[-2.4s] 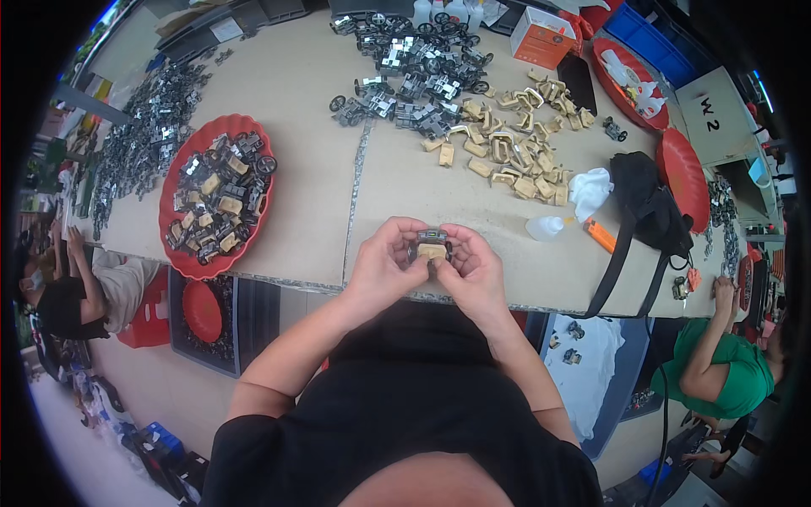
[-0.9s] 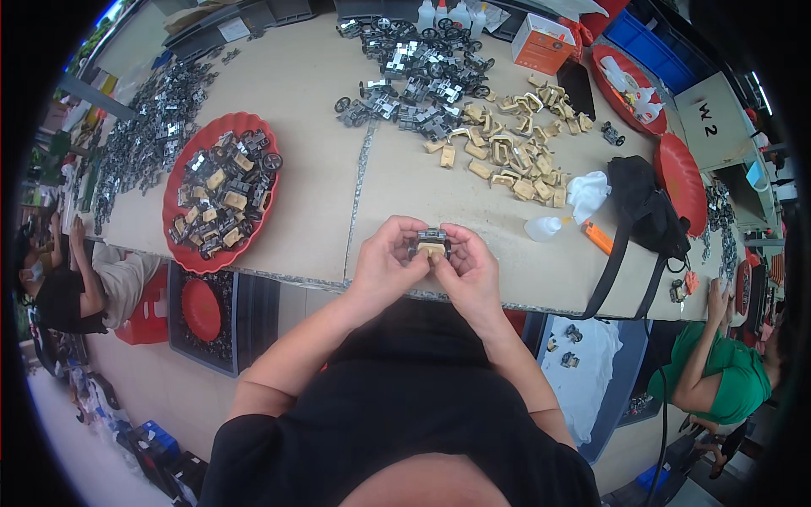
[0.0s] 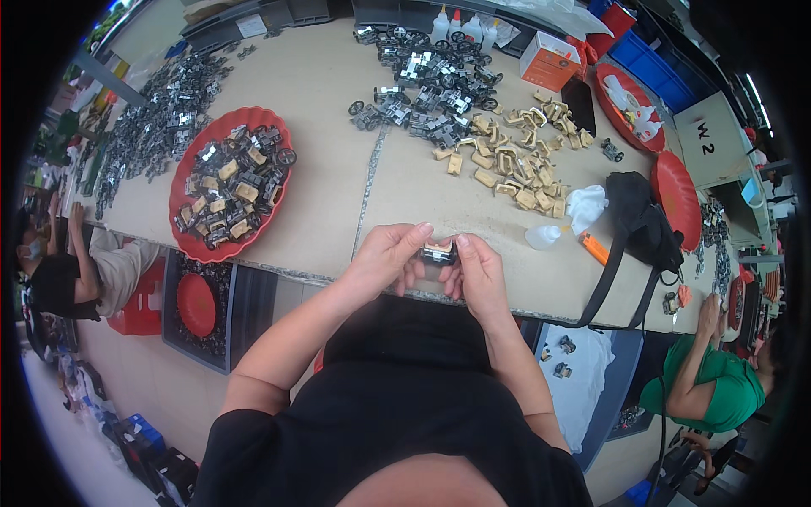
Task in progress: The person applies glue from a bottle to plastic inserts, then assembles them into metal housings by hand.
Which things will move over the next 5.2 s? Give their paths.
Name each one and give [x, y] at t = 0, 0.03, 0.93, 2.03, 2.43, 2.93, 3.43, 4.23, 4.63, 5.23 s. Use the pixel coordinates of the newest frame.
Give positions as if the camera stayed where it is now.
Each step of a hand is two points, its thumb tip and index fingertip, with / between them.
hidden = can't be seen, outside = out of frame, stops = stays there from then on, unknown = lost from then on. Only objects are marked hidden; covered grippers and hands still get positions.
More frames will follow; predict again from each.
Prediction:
metal toy car with tan insert: [437, 253] [437, 253] [224, 168] hidden hidden hidden hidden hidden hidden hidden
dark metal wheeled housing: [611, 151] [611, 151] [611, 151] [469, 214] [434, 243] [429, 238] [427, 236] [423, 220] [385, 154] hidden
left hand: [428, 226]/[437, 253] [428, 227]/[436, 254] [224, 173]/[209, 155] [443, 249]/[429, 193] [428, 262]/[425, 226] [417, 258]/[415, 230] [420, 262]/[412, 237] [418, 244]/[408, 208] [381, 213]/[359, 171] [361, 240]/[361, 222]
right hand: [465, 238]/[442, 247] [465, 239]/[442, 249] [637, 153]/[642, 138] [487, 241]/[485, 205] [453, 259]/[443, 241] [448, 259]/[438, 239] [446, 261]/[439, 238] [445, 249]/[446, 227] [428, 186]/[422, 169] unknown

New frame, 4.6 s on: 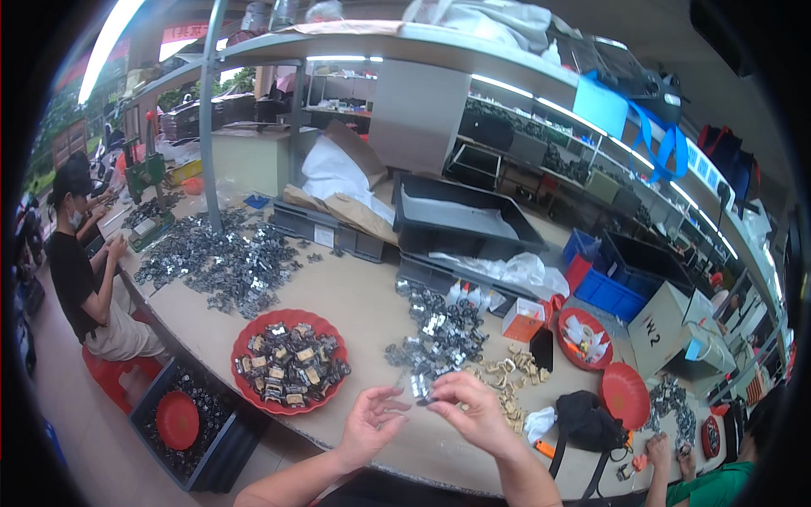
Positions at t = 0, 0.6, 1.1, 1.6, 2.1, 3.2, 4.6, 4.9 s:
dark metal wheeled housing: [421, 389] [533, 233] [581, 330] hidden hidden hidden hidden hidden
white glue bottle with yellow nozzle: [503, 441] [503, 441] [503, 441] [503, 441] [503, 441] [488, 434] [479, 447] [478, 447]
tan plastic insert: [447, 395] [447, 395] [447, 395] [447, 395] [447, 395] [440, 424] [438, 439] [439, 439]
left hand: [403, 421]/[394, 394] [372, 438]/[375, 426] [362, 445]/[367, 439] [361, 441]/[365, 436] [416, 419]/[424, 409] [435, 425]/[438, 415] [433, 448]/[435, 438] [433, 448]/[436, 438]
right hand: [437, 408]/[436, 399] [541, 241]/[542, 236] [577, 335]/[581, 339] [592, 310]/[591, 306] [513, 453]/[526, 442] [494, 437]/[492, 426] [474, 451]/[480, 443] [473, 451]/[480, 444]

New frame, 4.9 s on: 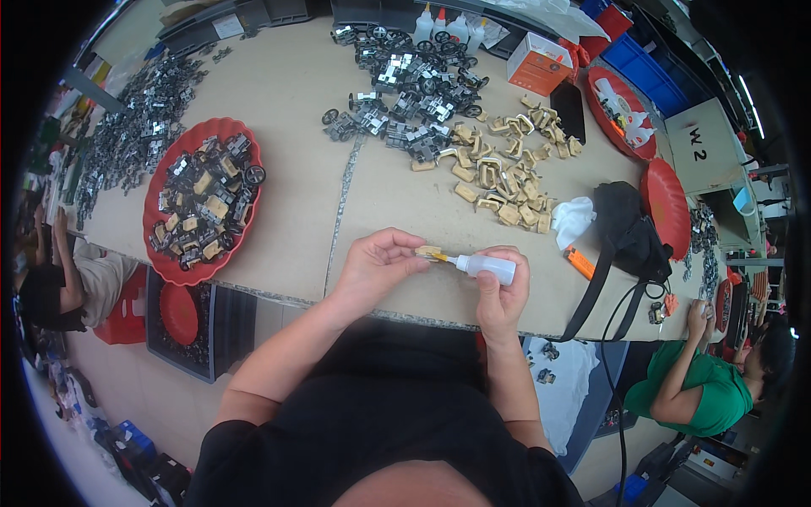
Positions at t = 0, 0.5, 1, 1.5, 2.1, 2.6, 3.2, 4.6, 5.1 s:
white glue bottle with yellow nozzle: [489, 269] [488, 269] [490, 270] [496, 268] [493, 265] [517, 243] stops
tan plastic insert: [428, 253] [429, 253] [426, 250] [427, 250] [427, 250] [428, 249] [476, 278] [449, 253] [429, 260]
metal wheeled housing: hidden hidden hidden hidden hidden hidden hidden [410, 242] [419, 260]
left hand: [424, 265]/[426, 247] [425, 265]/[426, 248] [423, 264]/[423, 245] [423, 263]/[423, 245] [423, 263]/[424, 247] [424, 259]/[425, 243] [463, 280]/[474, 265] [398, 256]/[416, 223] [406, 273]/[424, 238]
right hand: [482, 273]/[493, 257] [477, 274]/[492, 258] [477, 273]/[494, 259] [486, 271]/[500, 257] [482, 269]/[495, 255] [513, 251]/[532, 237] [504, 285]/[465, 257] [456, 268]/[457, 239] [438, 276]/[440, 244]

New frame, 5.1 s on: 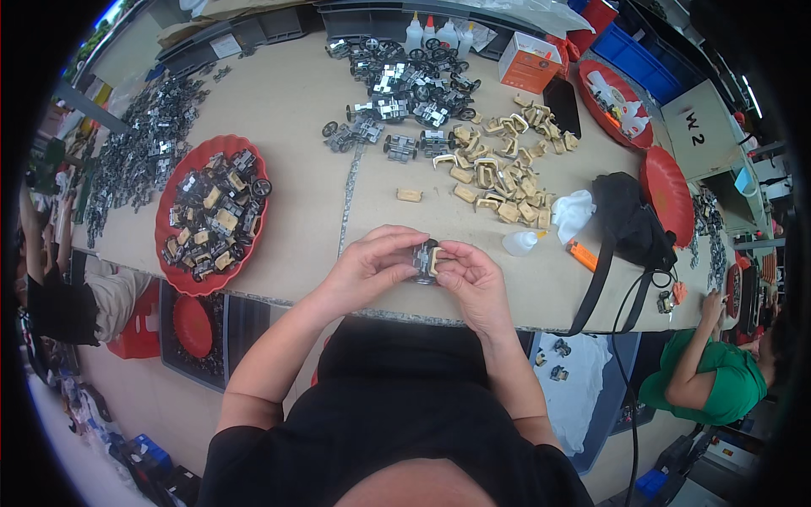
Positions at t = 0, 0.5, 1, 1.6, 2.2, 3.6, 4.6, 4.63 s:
metal wheeled housing: [423, 261] [424, 262] [423, 263] [418, 262] [414, 274] [410, 287] [425, 263] [424, 262]
left hand: [412, 274]/[427, 240] [412, 275]/[428, 244] [411, 273]/[425, 246] [405, 276]/[419, 248] [405, 286]/[411, 264] [405, 297]/[408, 279] [420, 284]/[425, 252] [420, 283]/[424, 251]
right hand: [443, 276]/[444, 246] [444, 278]/[443, 248] [441, 279]/[440, 247] [435, 276]/[434, 248] [420, 292]/[416, 263] [420, 300]/[420, 283] [430, 279]/[434, 248] [430, 278]/[434, 247]

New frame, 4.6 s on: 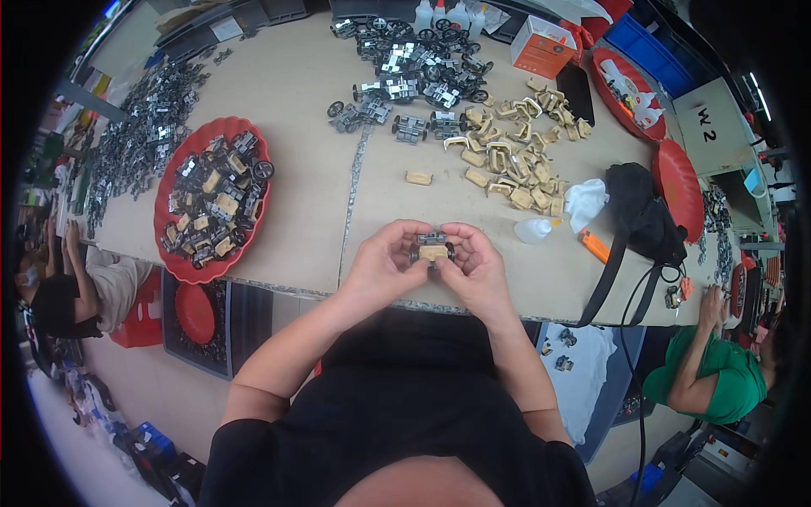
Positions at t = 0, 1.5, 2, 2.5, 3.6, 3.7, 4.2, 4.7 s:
tan plastic insert: [432, 252] [432, 259] [432, 255] [429, 253] [433, 239] [435, 233] [202, 176] hidden
metal wheeled housing: [432, 246] [431, 251] [432, 248] [429, 246] [434, 249] [438, 239] [196, 176] hidden
left hand: [429, 267]/[433, 234] [425, 270]/[430, 237] [425, 265]/[433, 236] [425, 260]/[429, 233] [426, 250]/[434, 231] [425, 241]/[433, 239] [206, 193]/[187, 177] [416, 188]/[411, 171]
right hand: [438, 263]/[443, 231] [438, 266]/[442, 237] [437, 260]/[443, 232] [434, 263]/[440, 231] [449, 246]/[447, 226] [463, 235]/[445, 228] [462, 241]/[449, 233] [533, 254]/[544, 252]

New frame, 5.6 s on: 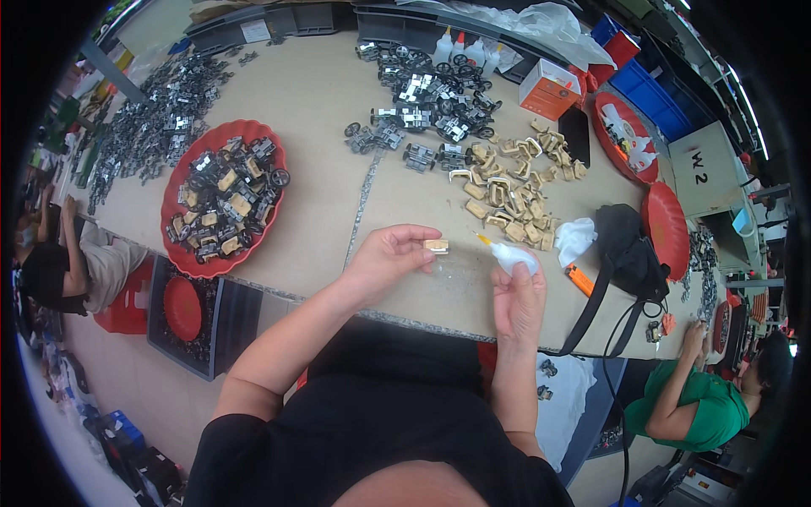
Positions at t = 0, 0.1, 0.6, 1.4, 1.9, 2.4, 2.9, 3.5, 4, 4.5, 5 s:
white glue bottle with yellow nozzle: [513, 259] [514, 257] [497, 272] [489, 274] [489, 276] [489, 275] [516, 261] stops
tan plastic insert: [436, 246] [437, 251] [436, 252] [436, 252] [435, 253] [434, 251] [435, 252] [459, 264] [477, 275] [479, 280] [459, 268]
metal wheeled housing: [419, 157] [419, 157] [419, 157] [419, 157] [419, 157] [419, 157] [419, 157] [419, 157] [419, 157] [419, 157] [422, 247]
left hand: [434, 255]/[442, 241] [433, 259]/[440, 243] [429, 261]/[438, 246] [431, 262]/[438, 246] [430, 263]/[437, 248] [428, 261]/[436, 245] [427, 257]/[433, 242] [447, 269]/[456, 257] [463, 275]/[477, 265] [429, 171]/[403, 144] [415, 264]/[429, 223]
right hand: [518, 264]/[519, 249] [527, 264]/[519, 249] [495, 272]/[499, 261] [484, 275]/[492, 266] [478, 280]/[494, 267] [479, 279]/[495, 268] [509, 265]/[521, 254] [520, 276]/[535, 264] [497, 285]/[462, 263] [487, 299]/[479, 268] [462, 284]/[468, 258]

